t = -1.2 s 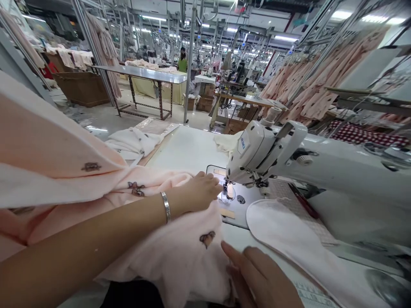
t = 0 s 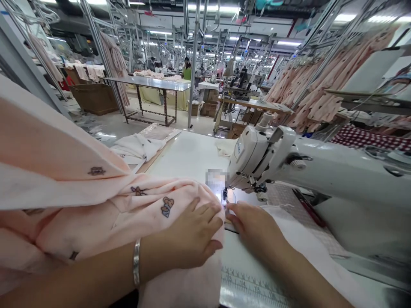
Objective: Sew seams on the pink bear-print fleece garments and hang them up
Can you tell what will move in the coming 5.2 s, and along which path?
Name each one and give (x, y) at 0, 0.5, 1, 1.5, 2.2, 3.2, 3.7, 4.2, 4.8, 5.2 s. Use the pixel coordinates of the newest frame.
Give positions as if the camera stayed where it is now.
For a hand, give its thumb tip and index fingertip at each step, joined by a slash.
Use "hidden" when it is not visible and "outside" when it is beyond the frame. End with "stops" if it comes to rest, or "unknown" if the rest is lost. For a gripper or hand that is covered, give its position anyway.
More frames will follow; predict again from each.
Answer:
pink bear-print fleece garment: (132, 218) (140, 207) (150, 203) (161, 188) (159, 178) (160, 180) (167, 184) (167, 187) (166, 185) (170, 178)
left hand: (220, 245)/(223, 227) (224, 228)/(226, 207) (224, 222)/(222, 222) (226, 196)/(220, 199) (219, 172)/(221, 169) (220, 183)/(221, 174) (209, 210)/(214, 212) (215, 219)/(212, 222) (218, 210)/(222, 198) (220, 202)/(225, 185)
right hand: (234, 213)/(230, 211) (241, 204)/(242, 206) (242, 201)/(244, 205) (243, 200)/(243, 201) (244, 209)/(235, 198) (244, 214)/(247, 220) (232, 228)/(218, 219) (230, 219)/(227, 222) (229, 220)/(224, 219) (231, 215)/(225, 212)

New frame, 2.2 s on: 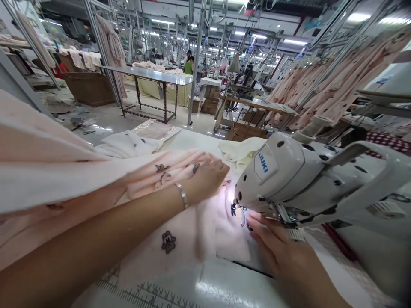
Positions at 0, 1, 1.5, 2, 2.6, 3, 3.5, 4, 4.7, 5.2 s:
pink bear-print fleece garment: (151, 188) (153, 190) (161, 200) (161, 203) (160, 199) (165, 189) (166, 189) (167, 188) (170, 187) (170, 187)
left hand: (225, 183)/(228, 179) (227, 198)/(228, 186) (215, 240)/(221, 243) (221, 249)/(217, 255) (225, 235)/(230, 219) (227, 224)/(234, 202) (230, 227)/(226, 231) (228, 229)/(224, 234) (231, 225)/(226, 232) (232, 216)/(225, 221)
right hand: (257, 235)/(246, 219) (256, 242)/(260, 249) (243, 264)/(226, 251) (242, 252)/(237, 256) (240, 252)/(232, 249) (241, 242)/(233, 236) (241, 243)/(232, 235) (242, 244)/(232, 241) (251, 230)/(245, 218) (260, 219)/(251, 219)

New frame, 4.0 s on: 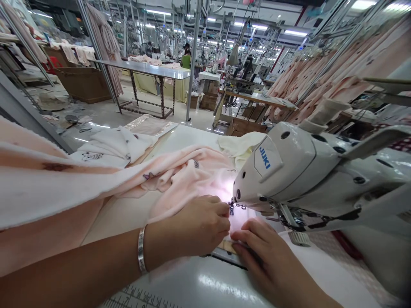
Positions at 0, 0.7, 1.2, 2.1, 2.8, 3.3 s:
pink bear-print fleece garment: (161, 187) (163, 185) (164, 185) (162, 176) (143, 213) (138, 205)
left hand: (225, 228)/(221, 233) (229, 225)/(224, 232) (230, 214)/(223, 220) (194, 213)/(208, 200) (226, 247)/(225, 241) (227, 243)/(232, 229)
right hand: (240, 245)/(230, 241) (250, 229)/(244, 216) (259, 217)/(250, 217) (272, 226)/(256, 224) (244, 250)/(240, 244) (251, 236)/(248, 245)

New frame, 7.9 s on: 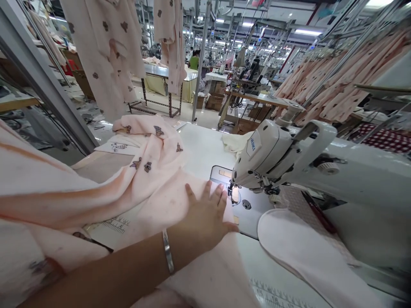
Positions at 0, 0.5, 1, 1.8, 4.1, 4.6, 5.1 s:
pink bear-print fleece garment: (138, 205) (142, 210) (151, 206) (157, 208) (154, 196) (163, 203) (157, 186)
pale pink rounded fabric piece: (305, 252) (296, 265) (285, 282) (307, 283) (210, 259) (221, 289) (200, 234)
left hand: (243, 228)/(230, 198) (283, 304)/(263, 233) (236, 291)/(225, 277) (265, 282)/(268, 264) (232, 229)/(231, 209) (237, 268)/(233, 227) (221, 223)/(228, 195)

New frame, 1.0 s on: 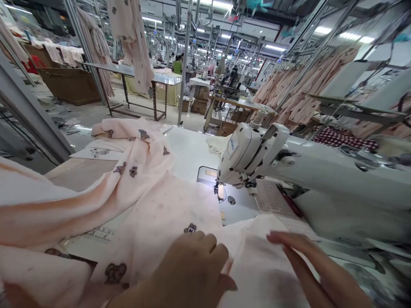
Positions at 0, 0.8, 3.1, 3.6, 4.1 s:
pink bear-print fleece garment: (138, 210) (145, 211) (142, 200) (151, 206) (145, 189)
pale pink rounded fabric piece: (263, 261) (279, 258) (200, 254) (210, 279) (189, 231)
left hand: (223, 278)/(213, 268) (248, 265)/(250, 250) (219, 223)/(218, 205) (224, 258)/(220, 222) (209, 219)/(214, 192)
right hand: (285, 257)/(273, 238) (287, 218)/(278, 217) unknown

